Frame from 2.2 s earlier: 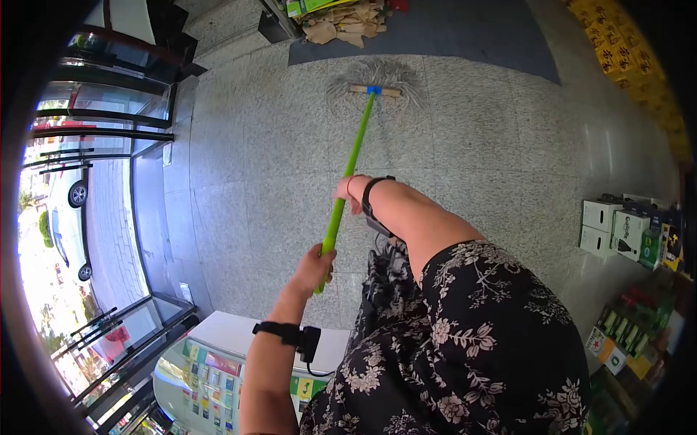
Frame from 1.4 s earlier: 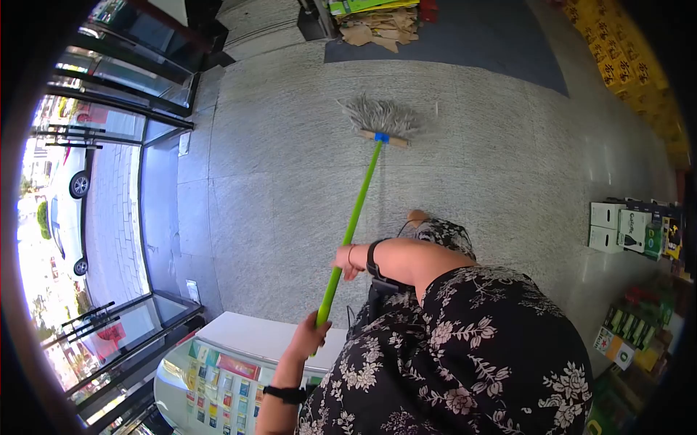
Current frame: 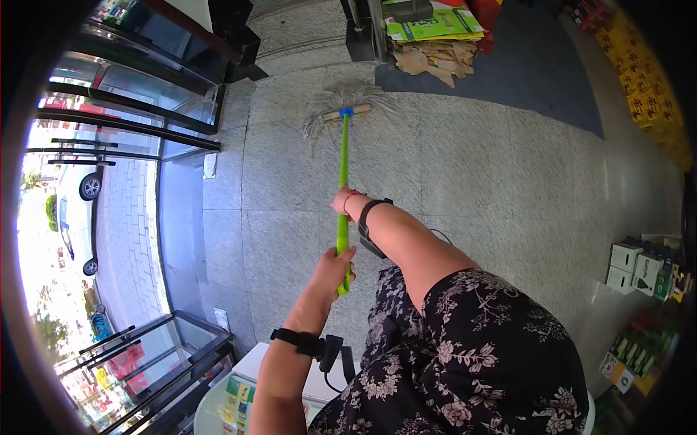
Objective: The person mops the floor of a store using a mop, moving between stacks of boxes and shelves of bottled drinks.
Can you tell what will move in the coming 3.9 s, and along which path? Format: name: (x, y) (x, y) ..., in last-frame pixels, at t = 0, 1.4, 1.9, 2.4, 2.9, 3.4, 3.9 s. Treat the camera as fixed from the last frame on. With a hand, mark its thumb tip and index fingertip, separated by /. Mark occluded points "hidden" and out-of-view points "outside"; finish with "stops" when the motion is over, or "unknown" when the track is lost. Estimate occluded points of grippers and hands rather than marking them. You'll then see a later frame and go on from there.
string mop with green handle: (344, 183) (311, 317) (289, 206) (286, 141) (264, 229) (249, 298) (238, 250)
left hand: (354, 249)/(352, 255) (310, 402)/(307, 394) (277, 285)/(276, 290) (272, 191)/(271, 201) (249, 309)/(249, 310) (242, 380)/(242, 374) (219, 333)/(221, 332)
right hand: (334, 203)/(343, 193) (304, 354)/(323, 355) (279, 237)/(292, 240) (286, 163)/(296, 158) (255, 258)/(270, 264) (242, 338)/(260, 342) (229, 287)/(246, 294)

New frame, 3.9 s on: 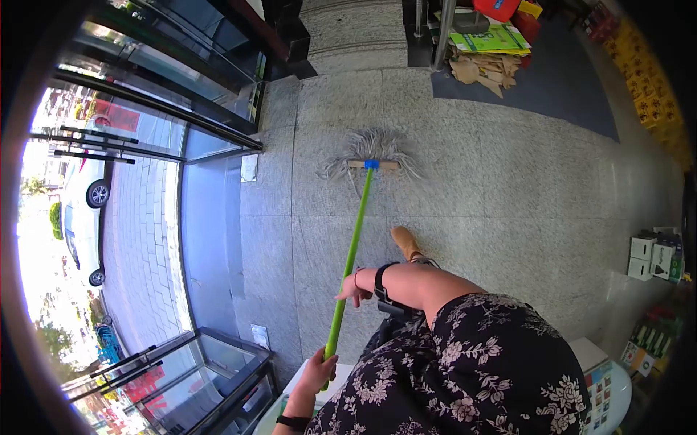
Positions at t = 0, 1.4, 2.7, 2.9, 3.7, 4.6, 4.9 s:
string mop with green handle: (353, 252) (363, 200) (379, 213) (357, 170) (394, 206) (451, 244) (442, 162)
left hand: (337, 356)/(335, 356) (343, 266)/(345, 266) (403, 230)/(393, 232) (373, 183)/(368, 185) (407, 225)/(396, 212) (459, 260)/(448, 258) (444, 176)/(434, 177)
right hand: (337, 299)/(357, 305) (362, 271)/(371, 255) (429, 321)/(429, 290) (396, 251)/(393, 221) (437, 311)/(438, 278) (483, 352)/(490, 326) (485, 238)/(487, 213)

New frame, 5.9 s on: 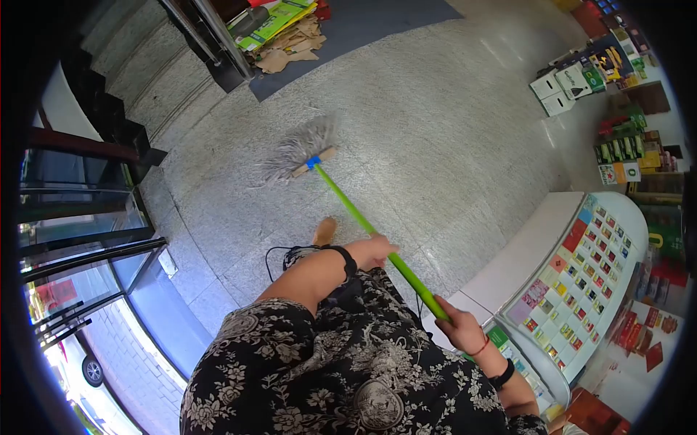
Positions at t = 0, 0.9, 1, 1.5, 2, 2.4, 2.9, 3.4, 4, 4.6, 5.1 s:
string mop with green handle: (370, 229) (387, 142) (382, 120) (393, 113) (451, 212) (478, 255) (474, 190) (458, 89) (495, 169) (516, 231) (517, 130)
left hand: (399, 249)/(387, 256) (403, 165)/(391, 171) (398, 145)/(385, 149) (398, 134)/(391, 145) (462, 238)/(449, 241) (488, 281)/(473, 284) (482, 223)/(463, 212) (457, 111)/(439, 100) (499, 196)/(488, 201) (518, 263)/(505, 263) (518, 155)/(501, 146)
right hand: (439, 324)/(438, 297) (447, 219)/(447, 194) (439, 187)/(438, 164) (450, 172)/(447, 153) (499, 303)/(503, 280) (514, 347)/(518, 328) (515, 277)/(518, 256) (492, 137)/(492, 123) (534, 247)/(534, 227) (539, 319)/(542, 301) (546, 185)/(546, 170)

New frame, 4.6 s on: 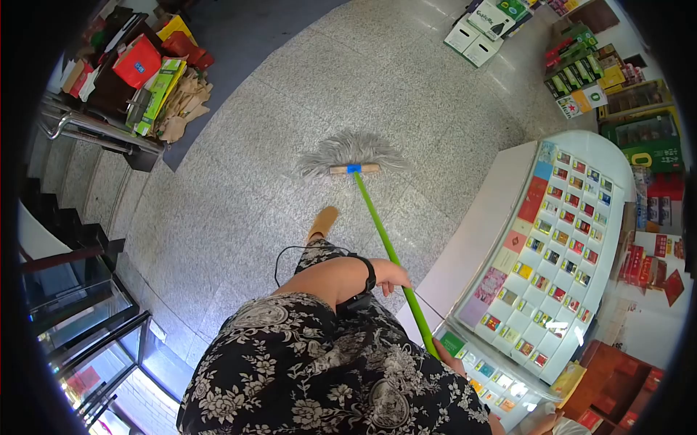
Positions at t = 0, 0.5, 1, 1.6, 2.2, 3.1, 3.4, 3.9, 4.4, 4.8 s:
string mop with green handle: (392, 253) (372, 120) (361, 74) (400, 146) (421, 179) (398, 62) (427, 110) (469, 189) (461, 108) (457, 47)
left hand: (409, 287)/(400, 287) (391, 146)/(372, 142) (376, 99)/(373, 103) (423, 182)/(421, 183) (447, 215)/(428, 215) (407, 91)/(394, 92) (441, 152)/(433, 159) (485, 232)/(467, 234) (469, 140)/(453, 130) (463, 69)/(452, 66)
right hand: (430, 363)/(438, 339) (403, 190)/(408, 164) (395, 124)/(396, 105) (458, 227)/(457, 201) (475, 280)/(477, 252) (441, 93)/(443, 82) (473, 175)/(476, 157) (503, 282)/(509, 259) (487, 165)/(491, 152) (473, 76)/(476, 72)

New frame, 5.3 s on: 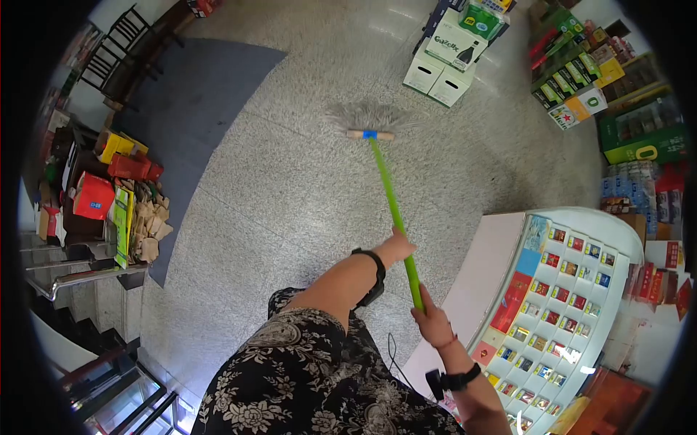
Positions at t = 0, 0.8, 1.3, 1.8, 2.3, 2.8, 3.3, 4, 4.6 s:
string mop with green handle: (395, 212) (422, 339) (416, 194) (424, 160) (432, 272) (450, 304) (481, 179) (426, 170) (467, 143)
left hand: (414, 244)/(390, 226) (437, 377)/(423, 371) (430, 235)/(407, 216) (435, 192)/(414, 175) (440, 310)/(422, 287) (458, 347)/(445, 346) (481, 220)/(471, 207) (391, 212)/(385, 201) (463, 161)/(451, 161)
right hand: (414, 311)/(425, 285) outside/(449, 417) (423, 294)/(436, 269) (437, 244)/(447, 222) (440, 380)/(453, 356) (448, 404)/(464, 383) (469, 243)/(480, 229) (416, 186)/(419, 194) (433, 155)/(434, 165)

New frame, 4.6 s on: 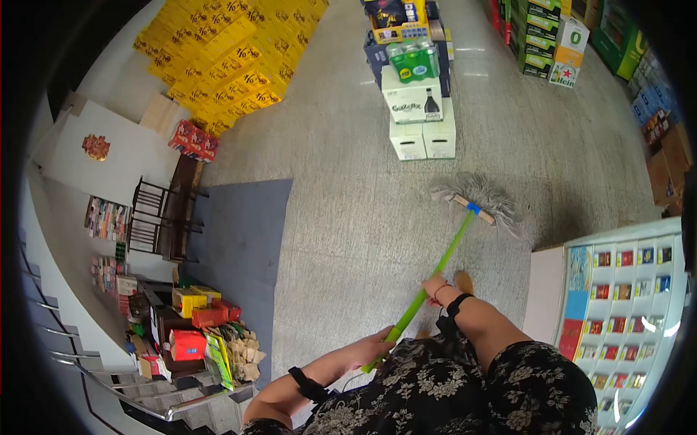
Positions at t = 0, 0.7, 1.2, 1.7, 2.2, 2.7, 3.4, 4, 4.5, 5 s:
string mop with green handle: (438, 271) (499, 187) (433, 265) (431, 277) (510, 179) (509, 173) (442, 234) (550, 162) (569, 144) (503, 163)
left hand: (396, 345)/(400, 331) (487, 220)/(484, 217) (381, 340)/(379, 322) (379, 358)/(377, 339) (513, 217)/(500, 212) (503, 218)/(488, 208) (370, 308)/(368, 286) (540, 172)/(533, 170) (565, 150)/(555, 147) (464, 191)/(454, 184)
right hand: (420, 282)/(427, 286) (495, 206)/(499, 213) (408, 288)/(417, 296) (403, 298)/(412, 308) (497, 205)/(501, 206) (488, 193)/(499, 186) (406, 259)/(416, 275) (529, 184)/(530, 186) (556, 167)/(558, 167) (475, 178)/(475, 192)

